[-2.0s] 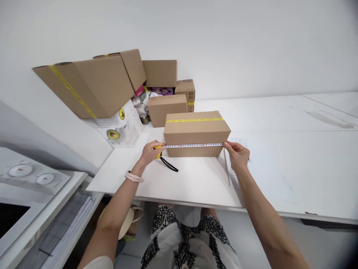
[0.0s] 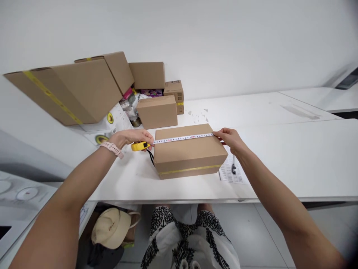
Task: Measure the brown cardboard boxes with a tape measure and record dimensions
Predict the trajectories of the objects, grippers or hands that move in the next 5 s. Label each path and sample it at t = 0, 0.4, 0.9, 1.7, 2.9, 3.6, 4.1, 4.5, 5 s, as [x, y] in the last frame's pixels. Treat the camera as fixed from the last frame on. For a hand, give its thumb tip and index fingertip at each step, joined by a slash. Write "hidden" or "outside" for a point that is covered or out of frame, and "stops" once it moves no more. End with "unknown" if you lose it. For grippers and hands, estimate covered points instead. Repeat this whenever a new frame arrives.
yellow tape measure: [140, 146] [140, 147] [178, 230] [218, 213] [196, 205] [154, 199] [143, 181] [195, 232] [210, 230]
left hand: [156, 145]/[152, 148] [155, 147]/[151, 148] [192, 192]/[192, 188] [212, 180]/[210, 174] [192, 175]/[190, 164] [154, 179]/[147, 173] [144, 160]/[139, 152] [196, 192]/[192, 182] [206, 188]/[201, 181]
right hand: [212, 133]/[220, 136] [211, 134]/[220, 137] [193, 113]/[199, 113] [195, 134]/[194, 130] [186, 114]/[192, 114] [223, 165]/[216, 160] [227, 147]/[226, 139] [202, 116]/[199, 122] [187, 128]/[189, 129]

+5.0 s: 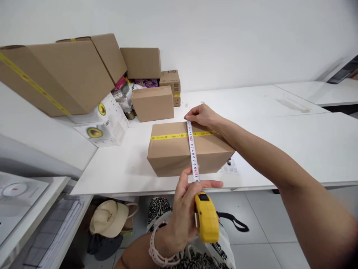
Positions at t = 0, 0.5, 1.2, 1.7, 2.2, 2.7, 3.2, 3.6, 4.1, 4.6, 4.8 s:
yellow tape measure: [206, 217] [229, 205] [215, 170] [215, 172] [212, 176] [216, 178] [214, 177] [213, 174] [213, 172] [211, 208] [218, 207]
left hand: [204, 179]/[198, 172] [214, 174]/[216, 168] [203, 161]/[213, 161] [201, 161]/[212, 158] [198, 164]/[212, 167] [202, 167]/[214, 167] [203, 166]/[214, 166] [202, 163]/[215, 165] [202, 162]/[210, 154] [209, 201]/[218, 192] [215, 198]/[220, 191]
right hand: [184, 120]/[186, 121] [184, 121]/[187, 122] [184, 121]/[187, 123] [186, 121]/[189, 122] [187, 120]/[190, 122] [187, 121]/[191, 122] [188, 122]/[191, 122] [187, 122]/[191, 122] [186, 120]/[191, 120] [242, 173]/[235, 168] [226, 190]/[221, 186]

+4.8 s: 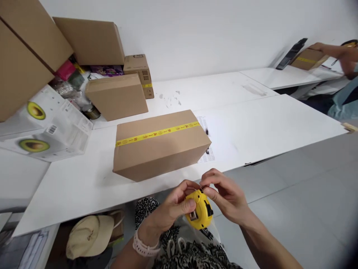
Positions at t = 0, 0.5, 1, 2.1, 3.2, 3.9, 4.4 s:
brown cardboard box with yellow tape stripe: [161, 144] [144, 124] [140, 119] stops
yellow tape measure: [199, 209] [166, 153] [202, 153] stops
pen with black cap: [207, 141] [207, 141] [211, 131] [230, 123] stops
left hand: [195, 201]/[200, 189] [167, 149]/[164, 137] [208, 151]/[208, 146] stops
right hand: [205, 189]/[200, 186] [192, 146]/[191, 147] [211, 133]/[206, 131] [211, 128]/[216, 130] [213, 132]/[217, 132] stops

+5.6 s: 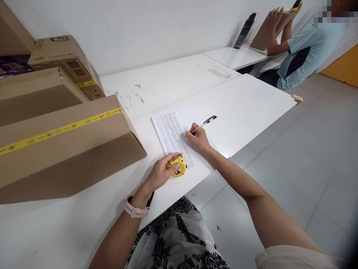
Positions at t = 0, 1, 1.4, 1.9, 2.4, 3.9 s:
yellow tape measure: [177, 166] [177, 166] [177, 166] [177, 166] [177, 166] outside
pen with black cap: [202, 126] [203, 125] [203, 124] [204, 124] [203, 125] [181, 144]
left hand: [180, 164]/[181, 155] [180, 164]/[181, 155] [180, 164]/[181, 155] [180, 164]/[181, 155] [180, 164]/[181, 155] outside
right hand: [188, 133]/[192, 134] [188, 133]/[193, 134] [189, 133]/[193, 134] [189, 133]/[193, 134] [189, 133]/[193, 134] outside

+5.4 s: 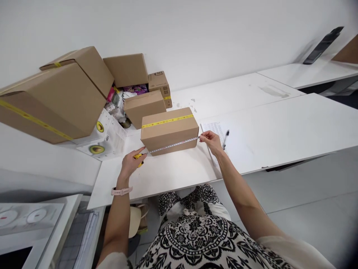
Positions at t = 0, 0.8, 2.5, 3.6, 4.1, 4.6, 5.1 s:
yellow tape measure: [139, 158] [137, 153] [137, 130] [186, 162] [189, 164] [187, 154] [187, 155]
left hand: [146, 154]/[144, 148] [143, 149]/[145, 147] [149, 128]/[148, 129] [187, 149]/[189, 149] [188, 150]/[189, 150] [185, 141]/[183, 138] [186, 141]/[182, 138]
right hand: [200, 136]/[202, 137] [196, 136]/[200, 137] [194, 116]/[200, 114] [172, 107]/[176, 107] [173, 113]/[176, 111] stops

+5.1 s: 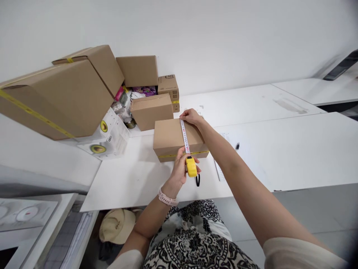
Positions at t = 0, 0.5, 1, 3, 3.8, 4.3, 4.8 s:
yellow tape measure: [191, 167] [171, 197] [156, 174] [185, 155] [182, 158] [183, 158] [184, 172]
left hand: [192, 153]/[188, 148] [181, 177]/[179, 184] [157, 160]/[154, 164] [188, 146]/[188, 145] [183, 147]/[182, 142] [184, 147]/[181, 142] [188, 155]/[183, 156]
right hand: [180, 120]/[183, 117] [213, 141]/[214, 137] [213, 151]/[211, 142] [180, 114]/[182, 121] unknown

